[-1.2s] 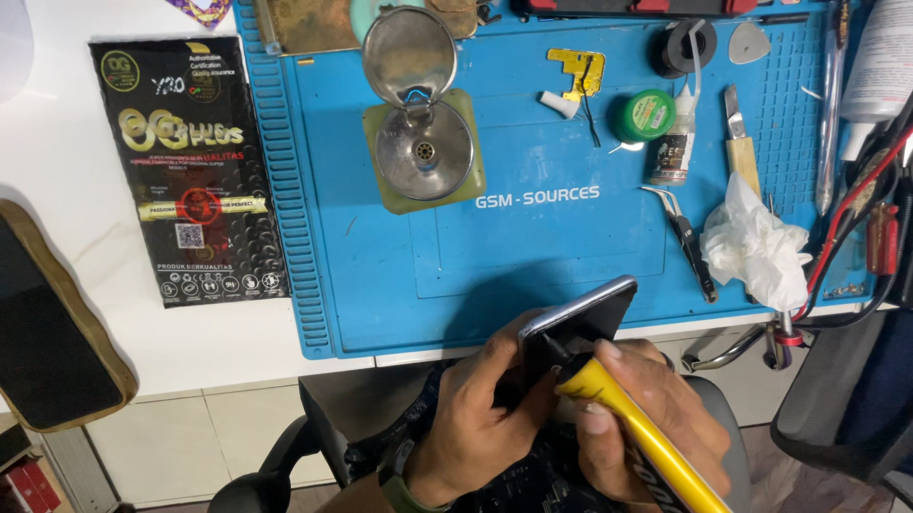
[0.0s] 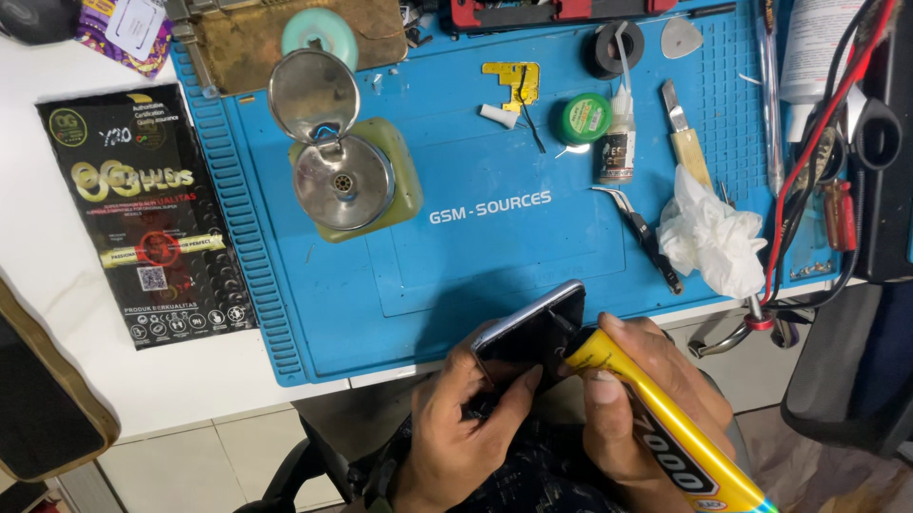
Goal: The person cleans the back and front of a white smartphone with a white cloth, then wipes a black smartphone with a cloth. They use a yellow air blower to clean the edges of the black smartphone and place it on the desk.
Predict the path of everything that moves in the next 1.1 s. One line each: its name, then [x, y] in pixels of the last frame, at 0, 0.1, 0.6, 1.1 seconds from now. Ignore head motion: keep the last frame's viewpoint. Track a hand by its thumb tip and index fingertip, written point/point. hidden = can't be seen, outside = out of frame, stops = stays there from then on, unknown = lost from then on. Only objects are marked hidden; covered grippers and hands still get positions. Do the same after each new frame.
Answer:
yellow glue tube: [665, 425] [675, 419] [695, 414] [701, 414]
left hand: [538, 386]/[514, 343] [537, 385]/[517, 358] stops
right hand: [606, 374]/[611, 322] [615, 373]/[617, 318] [629, 361]/[634, 309] [637, 359]/[641, 309]

